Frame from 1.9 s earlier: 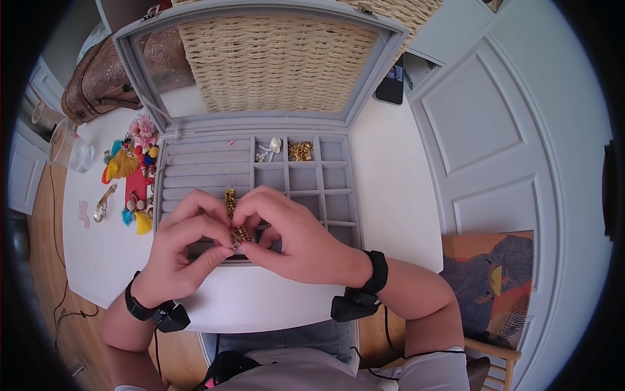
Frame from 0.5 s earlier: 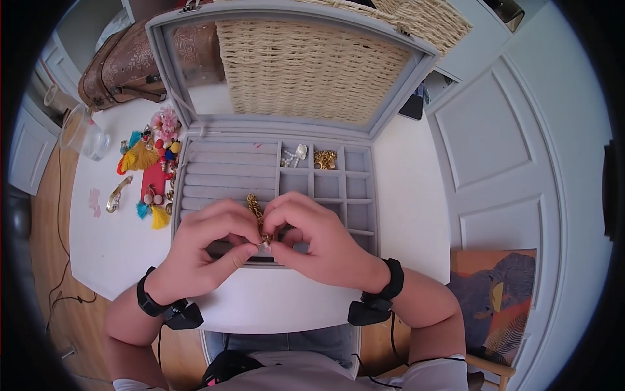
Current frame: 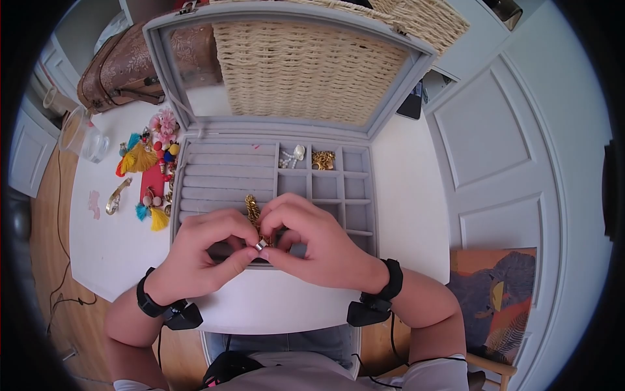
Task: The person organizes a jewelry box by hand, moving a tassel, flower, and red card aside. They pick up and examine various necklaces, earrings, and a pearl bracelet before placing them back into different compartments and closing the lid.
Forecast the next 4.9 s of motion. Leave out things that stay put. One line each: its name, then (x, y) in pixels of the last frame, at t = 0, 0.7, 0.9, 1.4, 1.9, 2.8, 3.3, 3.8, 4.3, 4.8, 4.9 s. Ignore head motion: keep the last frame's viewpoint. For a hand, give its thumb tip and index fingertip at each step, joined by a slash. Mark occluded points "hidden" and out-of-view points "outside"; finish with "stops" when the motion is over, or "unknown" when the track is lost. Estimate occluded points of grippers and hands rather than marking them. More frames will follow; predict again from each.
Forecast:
gold chain necklace bunch with silver ring: (259, 225) (258, 225) (258, 224) (263, 238) (261, 249) (261, 248) (260, 247) (260, 239) (262, 241) (263, 245) (265, 246)
left hand: (252, 253)/(254, 245) (251, 246)/(248, 237) (249, 251)/(247, 242) (245, 251)/(249, 242) (235, 243)/(241, 235) (234, 251)/(231, 234) (239, 233)/(230, 227) (229, 223)/(231, 218) (233, 237)/(227, 221) stops
right hand: (267, 253)/(267, 237) (265, 254)/(267, 240) (264, 253)/(269, 240) (262, 264)/(261, 243) (261, 268)/(267, 251) (262, 263)/(261, 243) (262, 262)/(262, 244) (263, 255)/(262, 233) (263, 258)/(263, 233) stops

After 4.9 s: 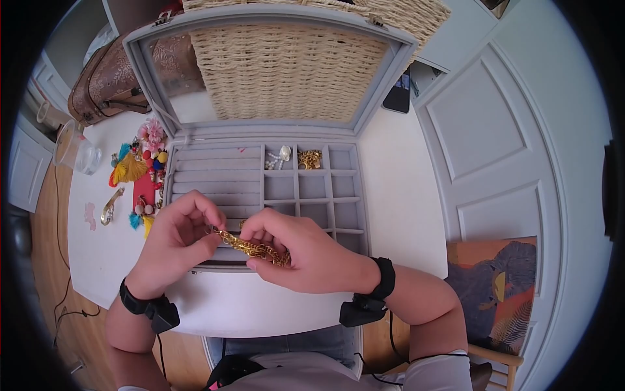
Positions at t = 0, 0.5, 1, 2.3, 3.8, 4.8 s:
gold chain necklace bunch with silver ring: (254, 249) (267, 251) (247, 238) (262, 236) (244, 237) (251, 237)
left hand: (219, 242)/(215, 224) (204, 224)/(199, 209) (214, 226)/(215, 217) (228, 242)/(228, 242) (234, 250)/(235, 241) (240, 251)/(242, 243)
right hand: (254, 266)/(250, 238) (255, 264)/(251, 239) (259, 240)/(251, 221) (264, 241)/(262, 227) (259, 251)/(254, 243) (260, 248)/(254, 239)

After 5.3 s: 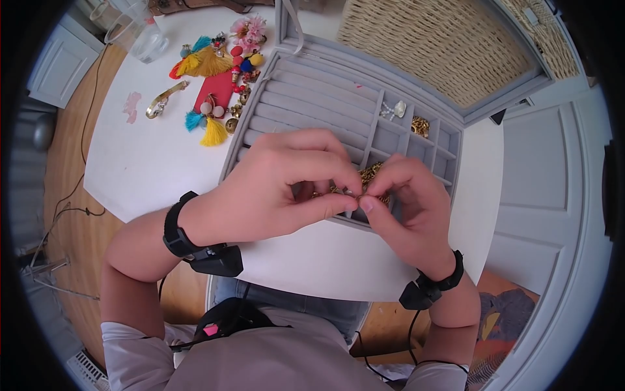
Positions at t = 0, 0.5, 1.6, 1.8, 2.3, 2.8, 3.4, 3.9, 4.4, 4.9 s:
gold chain necklace bunch with silver ring: (369, 179) (368, 177) (361, 183) (363, 186) (353, 200) (346, 202) (350, 197) (341, 197) (335, 183) (347, 186)
left hand: (340, 205)/(350, 192) (342, 210)/(352, 193) (343, 194)/(353, 183) (345, 193)/(356, 188) (346, 194)/(351, 192) (339, 196)/(344, 183) (326, 212)/(347, 174) (335, 211)/(341, 193) (334, 190)/(342, 185) (330, 191)/(345, 182)
right hand: (363, 201)/(370, 192) (366, 198)/(376, 191) (364, 197)/(365, 186) (365, 196)/(369, 186) (362, 200)/(366, 191) (356, 198)/(366, 190) (352, 205)/(347, 189) (363, 200)/(363, 189) (358, 199)/(361, 182) (367, 197)/(365, 182)

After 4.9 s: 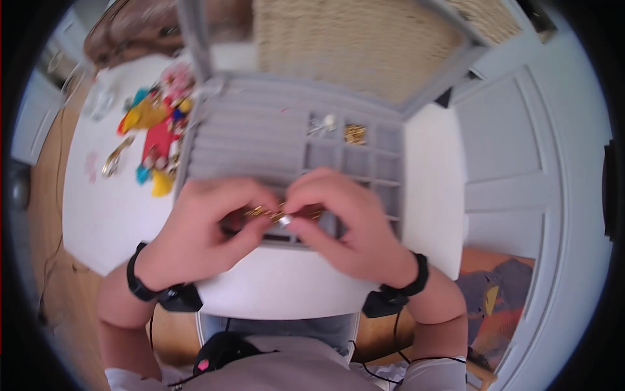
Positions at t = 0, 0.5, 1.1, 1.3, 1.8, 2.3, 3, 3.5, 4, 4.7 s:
gold chain necklace bunch with silver ring: (273, 213) (275, 220) (272, 225) (273, 224) (277, 218) (280, 216) (284, 223) (278, 218) (277, 220) hidden
left hand: (261, 221)/(271, 210) (266, 225)/(273, 214) (276, 238)/(276, 218) (273, 233)/(271, 219) (265, 228)/(271, 217) (267, 222)/(274, 210) (274, 232)/(275, 214) (270, 228)/(270, 213) stops
right hand: (295, 219)/(287, 207) (298, 230)/(292, 222) (291, 230)/(281, 221) (290, 229)/(280, 213) (288, 228)/(295, 204) (290, 228)/(291, 205) (290, 234)/(293, 215) (288, 230)/(288, 210) (290, 227)/(289, 217) (295, 225)/(295, 220)

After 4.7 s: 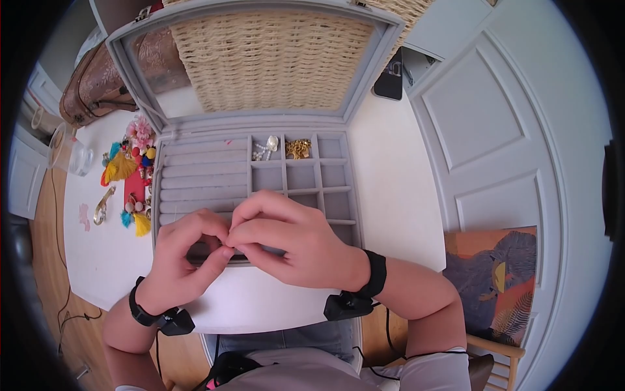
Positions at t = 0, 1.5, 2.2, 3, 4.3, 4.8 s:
gold chain necklace bunch with silver ring: hidden (234, 258) (226, 246) hidden (232, 245) (240, 243)
left hand: (228, 250)/(227, 239) (238, 268)/(241, 254) (229, 259)/(239, 243) (231, 253)/(239, 240) (229, 251)/(237, 245) (229, 250)/(233, 246)
right hand: (242, 244)/(236, 240) (243, 262)/(239, 260) (244, 251)/(237, 246) (242, 253)/(229, 245) (242, 255)/(231, 239) (241, 255)/(230, 240)

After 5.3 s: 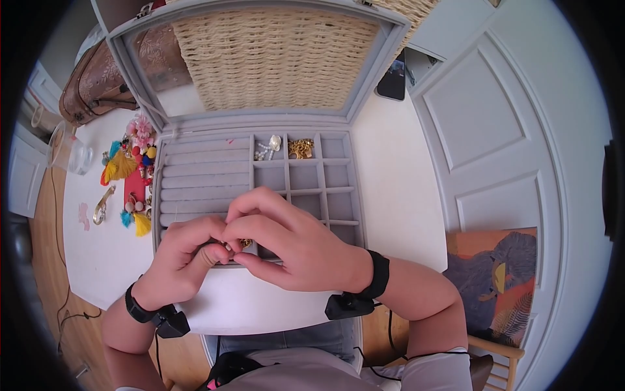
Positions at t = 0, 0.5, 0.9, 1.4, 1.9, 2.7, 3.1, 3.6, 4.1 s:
gold chain necklace bunch with silver ring: (242, 242) (243, 241) (245, 240) (244, 233) (198, 208) (223, 224) (225, 217) (244, 235) (240, 233)
left hand: (231, 249)/(234, 249) (231, 248)/(234, 247) (225, 246)/(237, 242) (212, 238)/(228, 230) (127, 208)/(148, 187) (210, 239)/(207, 225) (216, 245)/(213, 235) (219, 253)/(221, 240) (212, 247)/(212, 242)
right hand: (244, 256)/(231, 239) (245, 256)/(233, 237) (246, 255)/(234, 233) (243, 252)/(232, 209) (252, 247)/(232, 218) (244, 269)/(219, 250) (245, 263)/(229, 244) (245, 251)/(239, 242) (252, 244)/(253, 237)

